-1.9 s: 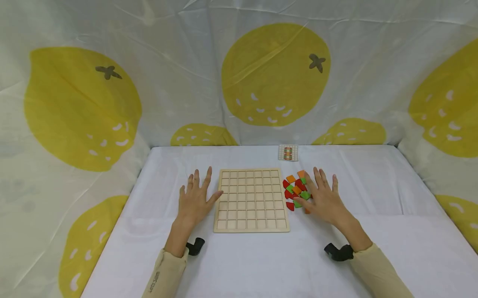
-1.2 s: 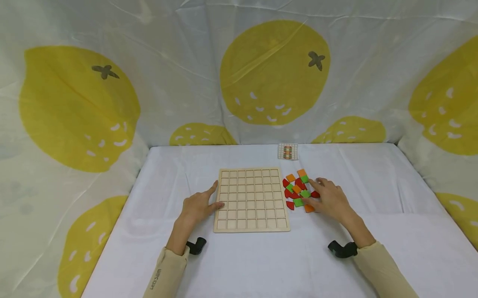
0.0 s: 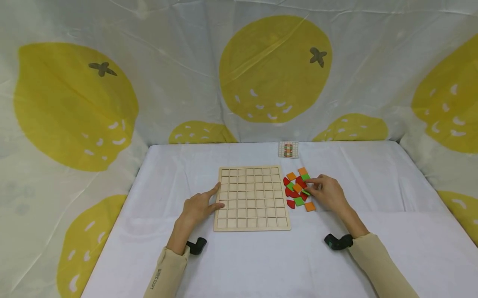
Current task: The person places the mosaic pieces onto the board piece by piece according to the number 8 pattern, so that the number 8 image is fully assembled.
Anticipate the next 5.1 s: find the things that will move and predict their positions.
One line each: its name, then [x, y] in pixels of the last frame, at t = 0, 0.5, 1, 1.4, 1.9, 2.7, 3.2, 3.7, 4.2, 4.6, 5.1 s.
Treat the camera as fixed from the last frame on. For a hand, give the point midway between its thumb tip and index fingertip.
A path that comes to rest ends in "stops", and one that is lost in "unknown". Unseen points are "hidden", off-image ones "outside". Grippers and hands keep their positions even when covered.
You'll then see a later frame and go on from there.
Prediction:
red quarter-circle mosaic piece: [303, 185] [303, 185] [305, 183] [305, 181] [305, 182] [305, 183] [303, 183] [295, 178] [277, 177] [269, 177] [263, 176]
right hand: [299, 187] [298, 188] [301, 184] [303, 182] [303, 183] [302, 183] [300, 184] [293, 180] [274, 178] [266, 178] [258, 176]

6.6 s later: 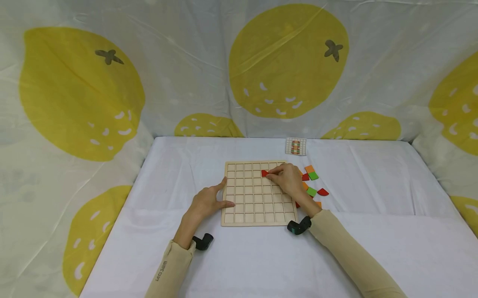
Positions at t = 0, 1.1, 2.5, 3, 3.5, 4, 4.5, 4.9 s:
orange square mosaic piece: [310, 169] [310, 169] [309, 167] [311, 169] [311, 170] [312, 168] [301, 167] [280, 171]
right hand: [260, 175] [298, 183] [303, 168] [306, 170] [307, 172] [307, 169] [295, 168] [275, 171]

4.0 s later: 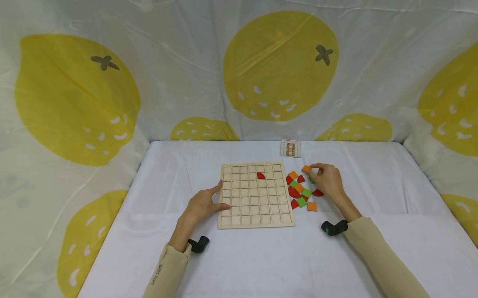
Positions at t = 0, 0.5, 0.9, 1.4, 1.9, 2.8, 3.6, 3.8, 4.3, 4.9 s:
orange square mosaic piece: [306, 169] [295, 169] [275, 172] [259, 176] [255, 175] stops
right hand: [302, 170] [290, 169] [270, 172] [254, 175] [250, 174] [246, 175] [273, 179] [284, 180] [297, 181] [305, 181]

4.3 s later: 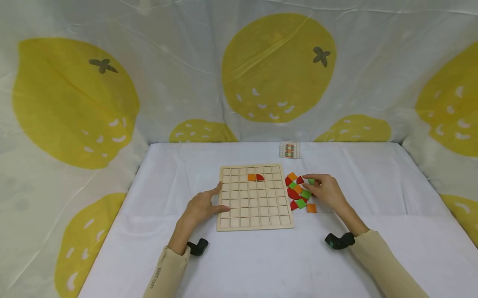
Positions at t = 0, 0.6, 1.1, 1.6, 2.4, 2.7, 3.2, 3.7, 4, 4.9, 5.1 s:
red quarter-circle mosaic piece: [300, 180] [300, 180] [300, 180] [300, 180] [300, 181] [302, 182] [299, 178] [272, 176] [259, 177] [247, 179] [246, 179]
right hand: [296, 182] [304, 183] [305, 182] [297, 181] [294, 183] [297, 184] [294, 179] [267, 178] [253, 179] [240, 180] [240, 179]

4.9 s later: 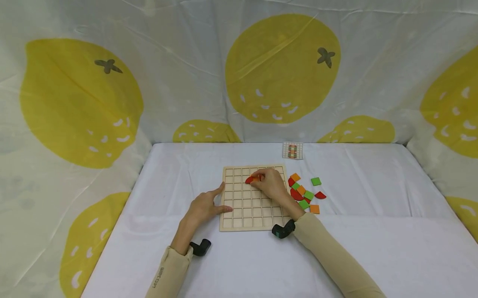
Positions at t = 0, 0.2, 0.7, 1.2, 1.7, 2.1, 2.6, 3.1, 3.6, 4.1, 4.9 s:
right hand: [243, 180] [243, 180] [242, 179] [241, 177] [240, 177] [240, 177] [257, 177] [285, 178] [306, 179] [311, 181] [311, 183]

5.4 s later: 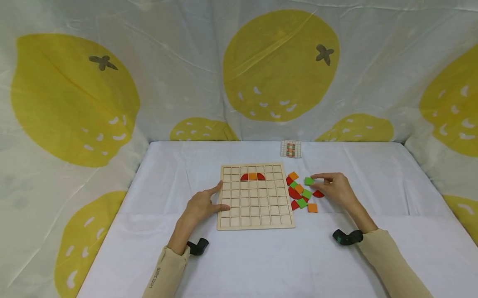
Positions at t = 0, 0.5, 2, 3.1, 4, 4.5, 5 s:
green square mosaic piece: [309, 181] [292, 181] [264, 183] stops
right hand: [305, 182] [288, 183] [257, 183] [260, 182] [290, 189] [295, 194] [301, 197]

